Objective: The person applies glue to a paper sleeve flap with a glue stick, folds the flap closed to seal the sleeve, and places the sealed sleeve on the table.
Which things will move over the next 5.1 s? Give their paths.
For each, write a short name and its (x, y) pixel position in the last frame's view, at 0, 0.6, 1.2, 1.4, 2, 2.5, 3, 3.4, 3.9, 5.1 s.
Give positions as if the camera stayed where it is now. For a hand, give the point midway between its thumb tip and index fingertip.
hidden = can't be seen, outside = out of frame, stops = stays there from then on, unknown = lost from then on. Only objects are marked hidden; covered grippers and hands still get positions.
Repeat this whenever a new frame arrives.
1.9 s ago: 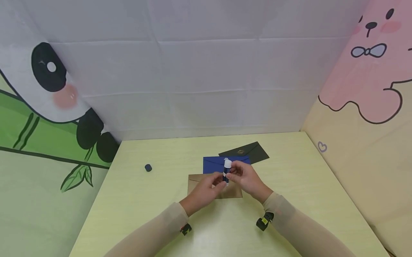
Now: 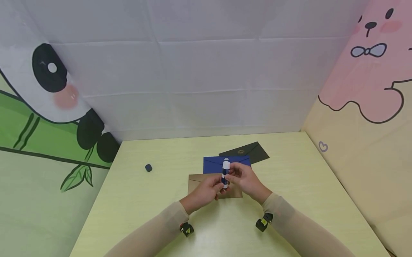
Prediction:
blue and white glue stick: (225, 174) (226, 176) (227, 178) (227, 178) (228, 177) (229, 176) (228, 177) (223, 178) (223, 181) (223, 184)
dark blue glue stick cap: (149, 168) (149, 168) hidden hidden hidden (159, 163) (183, 164) (197, 170) (206, 176) (210, 182)
left hand: (220, 184) (206, 175) (161, 163) (153, 163) (143, 166) (155, 163) (179, 163) (193, 169) (202, 176) (207, 182)
right hand: (219, 173) (220, 174) (221, 176) (220, 177) (221, 175) (221, 174) (220, 175) (215, 178) (211, 182) (210, 183)

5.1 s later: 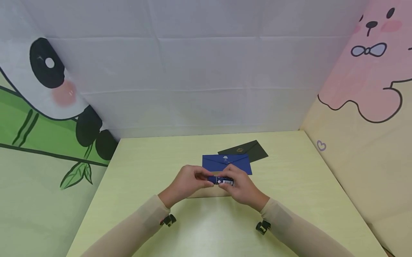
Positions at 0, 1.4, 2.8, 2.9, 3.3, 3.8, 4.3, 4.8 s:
blue and white glue stick: (223, 181) (264, 170) (265, 168) (264, 167) (245, 151) (218, 145) (207, 149) (207, 149)
dark blue glue stick cap: (212, 180) (260, 172) (263, 175) (260, 174) (241, 158) (211, 147) (201, 149) (200, 150)
left hand: (208, 180) (175, 168) stops
right hand: (211, 180) (255, 169) (256, 169) (254, 168) (234, 155) (213, 145) (202, 148) (202, 150)

